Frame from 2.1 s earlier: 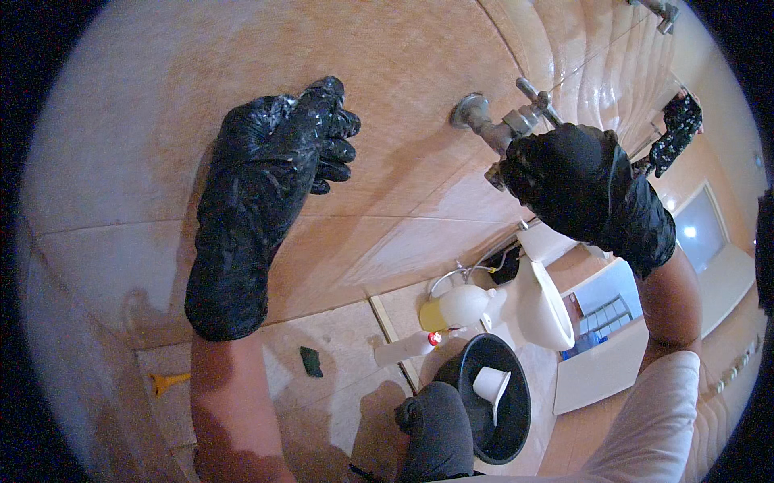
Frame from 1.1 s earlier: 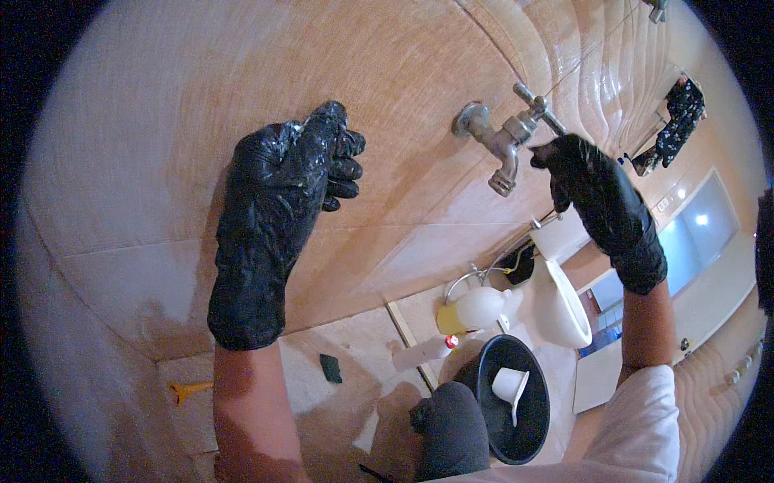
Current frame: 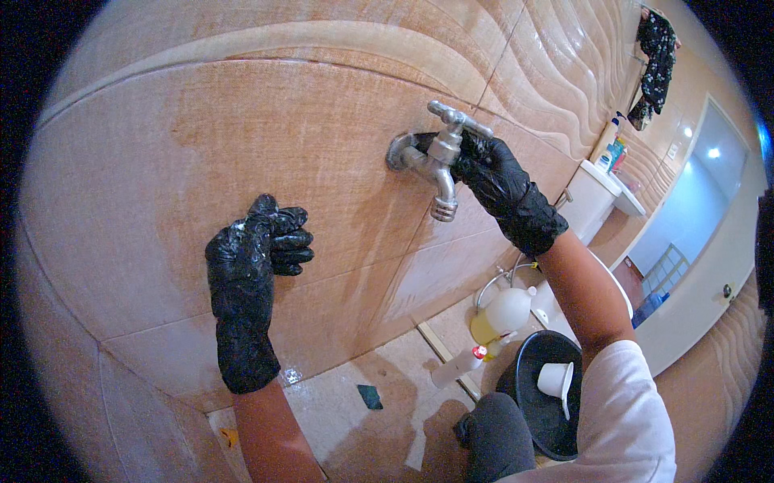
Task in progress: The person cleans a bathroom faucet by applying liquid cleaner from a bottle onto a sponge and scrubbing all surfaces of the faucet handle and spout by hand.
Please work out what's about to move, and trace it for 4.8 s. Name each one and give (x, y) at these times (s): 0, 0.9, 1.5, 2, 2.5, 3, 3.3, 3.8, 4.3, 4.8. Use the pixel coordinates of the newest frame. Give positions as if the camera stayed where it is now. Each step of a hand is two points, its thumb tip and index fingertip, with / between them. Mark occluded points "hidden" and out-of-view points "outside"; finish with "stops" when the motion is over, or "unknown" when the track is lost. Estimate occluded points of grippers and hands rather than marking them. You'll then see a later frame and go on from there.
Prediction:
small dark abrasive pad: (426, 140) (490, 156) (456, 167) (474, 140) (465, 153) (449, 149) (432, 160) (452, 164) (454, 168) (454, 162)
right hand: (445, 149)/(432, 131) (491, 175)/(487, 161) (471, 195)/(466, 178) (489, 164)/(484, 144) (486, 162)/(471, 161) (462, 151)/(444, 156) (439, 158)/(432, 158) (467, 191)/(456, 171) (474, 199)/(458, 163) (475, 193)/(456, 159)

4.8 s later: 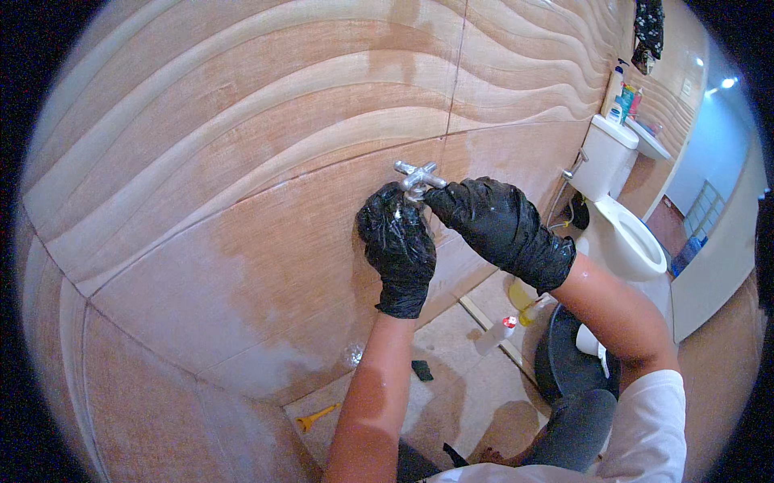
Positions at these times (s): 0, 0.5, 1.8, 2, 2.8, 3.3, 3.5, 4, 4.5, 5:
small dark abrasive pad: (427, 197) (425, 198) (425, 196) (433, 191) (419, 190) (418, 193) (418, 190) (438, 195) (409, 193) (411, 199)
left hand: (411, 207)/(401, 193) (413, 207)/(406, 195) (413, 203)/(404, 192) (415, 202)/(405, 191) (406, 202)/(401, 191) (405, 204)/(400, 194) (407, 200)/(402, 196) (396, 187)/(386, 194) (374, 159)/(379, 123) (388, 170)/(391, 130)
right hand: (451, 216)/(427, 196) (447, 217)/(433, 199) (450, 216)/(432, 196) (457, 212)/(437, 192) (447, 205)/(427, 192) (435, 210)/(425, 199) (435, 204)/(422, 194) (446, 211)/(438, 199) (424, 199)/(414, 194) (419, 202)/(404, 195)

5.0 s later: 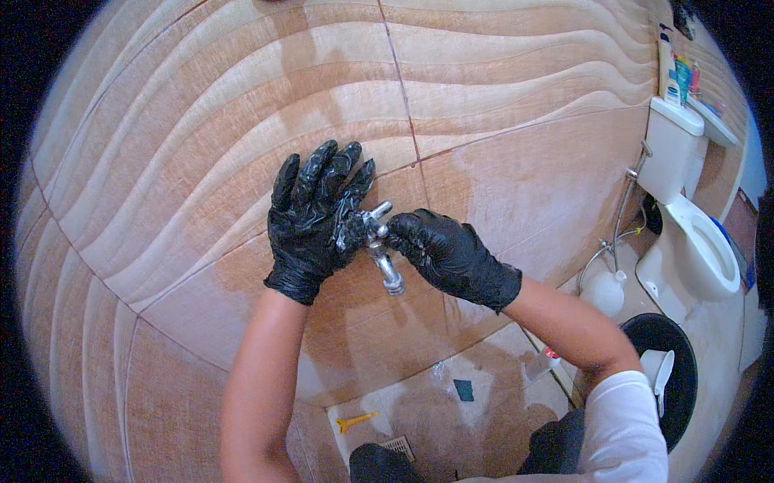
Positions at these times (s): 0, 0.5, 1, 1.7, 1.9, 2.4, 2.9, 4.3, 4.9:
left hand: (368, 209)/(364, 168) (368, 211)/(365, 168) (367, 210)/(371, 171) (373, 209)/(376, 169) (372, 210)/(373, 169) (376, 212)/(372, 170) (380, 210)/(378, 170) (370, 191)/(369, 152) (372, 189)/(368, 154)
right hand: (396, 242)/(381, 235) (403, 245)/(390, 236) (403, 250)/(405, 242) (411, 247)/(406, 234) (395, 253)/(391, 243) (424, 255)/(411, 244) (414, 249)/(403, 238) (445, 244)/(411, 230) (437, 245)/(410, 232)

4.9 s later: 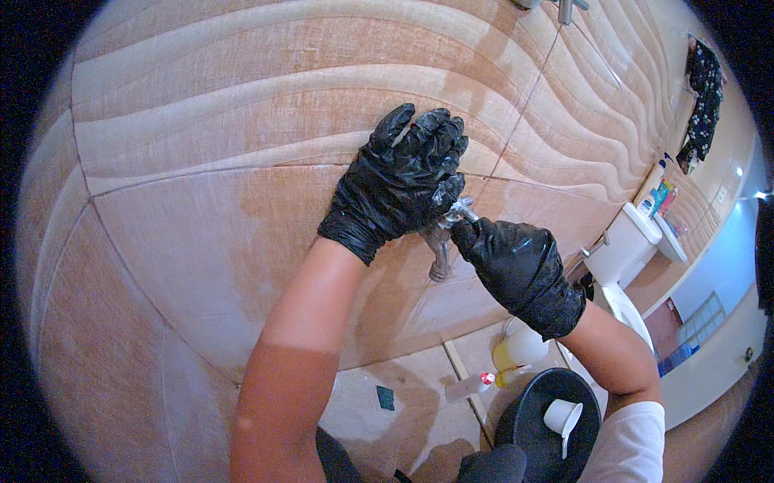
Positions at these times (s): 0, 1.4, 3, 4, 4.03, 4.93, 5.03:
right hand: (478, 247)/(462, 227) (463, 239)/(448, 223) (476, 248)/(463, 231) (469, 246)/(461, 233) (471, 246)/(463, 233) (462, 247)/(468, 242) (458, 250)/(464, 243)

